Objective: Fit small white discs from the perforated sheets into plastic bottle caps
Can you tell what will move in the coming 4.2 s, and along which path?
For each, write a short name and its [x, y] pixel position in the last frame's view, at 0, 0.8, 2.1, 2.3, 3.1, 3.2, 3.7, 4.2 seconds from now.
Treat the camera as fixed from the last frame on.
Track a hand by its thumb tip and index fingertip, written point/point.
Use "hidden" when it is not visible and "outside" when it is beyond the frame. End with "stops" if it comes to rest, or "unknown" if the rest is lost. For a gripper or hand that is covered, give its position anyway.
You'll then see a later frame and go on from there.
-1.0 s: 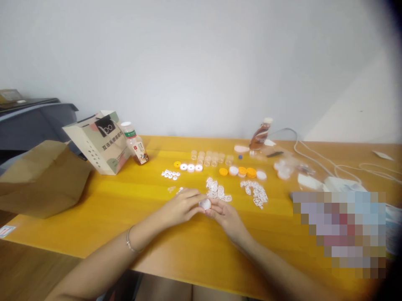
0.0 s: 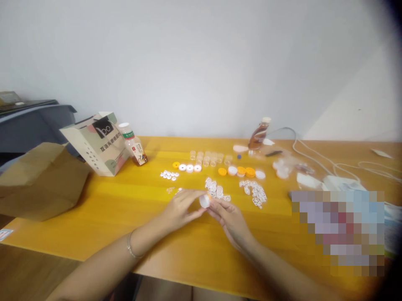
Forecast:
white plastic bottle cap: [205, 201] [206, 201] [207, 207] [206, 208] [206, 206] [206, 206] [206, 208] [204, 210]
left hand: [204, 209]/[207, 194] [204, 208]/[209, 194] [204, 209]/[212, 205] [205, 210]/[213, 206] [207, 212]/[213, 200] [207, 213]/[213, 200] [206, 213]/[213, 205] [204, 216]/[211, 207]
right hand: [211, 203]/[207, 198] [214, 203]/[211, 197] [213, 200]/[207, 201] [212, 201]/[206, 203] [213, 199]/[208, 200] [213, 198]/[208, 201] [212, 199]/[206, 203] [211, 201]/[203, 205]

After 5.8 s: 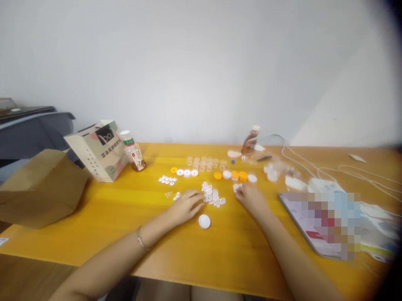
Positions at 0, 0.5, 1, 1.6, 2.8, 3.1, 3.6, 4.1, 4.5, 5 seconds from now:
small white plastic disc: hidden [211, 193] [199, 192] [204, 194] [206, 196] stops
small white perforated insert: hidden [234, 188] [219, 194] [212, 195] [209, 197] [208, 198] stops
left hand: [203, 204]/[208, 199] [214, 204]/[214, 204] [200, 192]/[198, 193] [205, 198]/[206, 191] [207, 198]/[206, 194] [207, 199]/[206, 197] [206, 201]/[207, 197] [207, 201]/[207, 200] [205, 197]/[204, 196] [205, 198]/[203, 196]
right hand: [239, 192]/[240, 198] [236, 186]/[237, 190] [218, 190]/[222, 194] [213, 193]/[217, 195] [209, 199]/[210, 195] [208, 200]/[213, 194] [208, 202]/[211, 194] [208, 202]/[210, 195] [206, 201]/[209, 197] [206, 202]/[205, 202]

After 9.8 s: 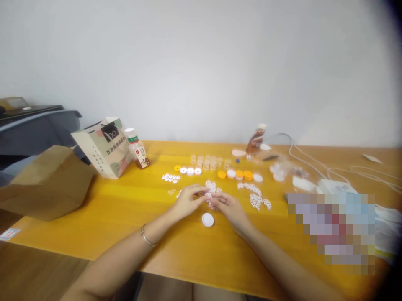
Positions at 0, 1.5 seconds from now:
small white plastic disc: [209, 196] [209, 211]
small white perforated insert: [209, 196] [209, 212]
left hand: [209, 197]/[212, 192] [209, 212]/[209, 214]
right hand: [211, 199]/[210, 195] [209, 217]/[211, 215]

